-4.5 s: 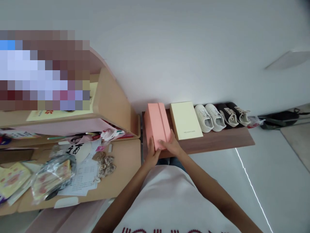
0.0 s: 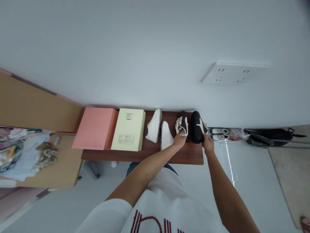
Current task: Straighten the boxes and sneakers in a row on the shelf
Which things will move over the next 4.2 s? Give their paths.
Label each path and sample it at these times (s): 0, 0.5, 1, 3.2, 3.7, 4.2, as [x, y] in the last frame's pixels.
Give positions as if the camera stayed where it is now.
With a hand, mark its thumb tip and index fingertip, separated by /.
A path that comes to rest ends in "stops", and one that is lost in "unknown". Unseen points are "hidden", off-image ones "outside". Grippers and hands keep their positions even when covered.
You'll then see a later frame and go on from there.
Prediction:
black sneaker with cream laces: [182, 126] [183, 129] [183, 132] stops

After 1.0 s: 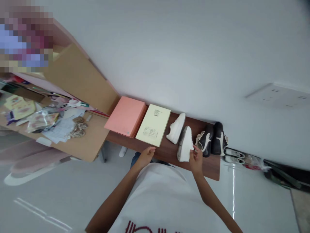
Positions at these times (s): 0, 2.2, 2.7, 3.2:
left hand: [154, 153]/[156, 150] [115, 116]/[117, 116] [116, 117]/[119, 118] [111, 113]/[119, 118]

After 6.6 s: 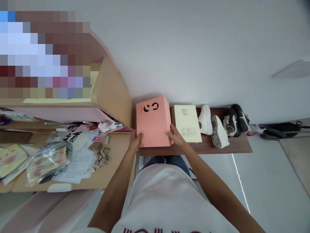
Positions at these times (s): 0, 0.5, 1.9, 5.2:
left hand: [142, 132]/[138, 130] [145, 130]/[139, 127] [147, 127]/[140, 122] unknown

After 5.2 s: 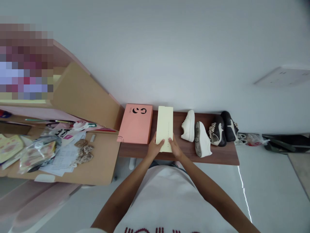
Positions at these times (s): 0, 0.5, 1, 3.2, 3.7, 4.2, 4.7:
pale yellow shoe box: hidden [171, 130] [172, 129] [165, 126] stops

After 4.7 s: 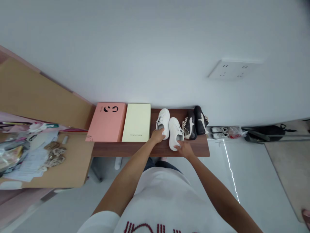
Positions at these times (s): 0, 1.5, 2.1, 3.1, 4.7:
white sneaker: [175, 133] [171, 120] stops
left hand: [164, 137]/[164, 133] [162, 132]/[164, 131] [172, 130]/[171, 127] [191, 139]/[188, 135] unknown
right hand: [174, 147]/[175, 145] [171, 135]/[169, 134] [176, 130]/[177, 126] [200, 133]/[201, 130] [200, 132]/[199, 131]

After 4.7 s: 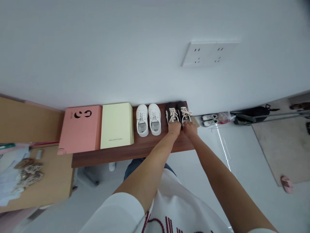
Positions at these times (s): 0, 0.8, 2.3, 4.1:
pink shoe box: [81, 129] [81, 129] [76, 135] [73, 135]
right hand: [185, 127]/[184, 126] [167, 128]/[167, 125] [81, 145]/[98, 139] [125, 135]/[130, 135]

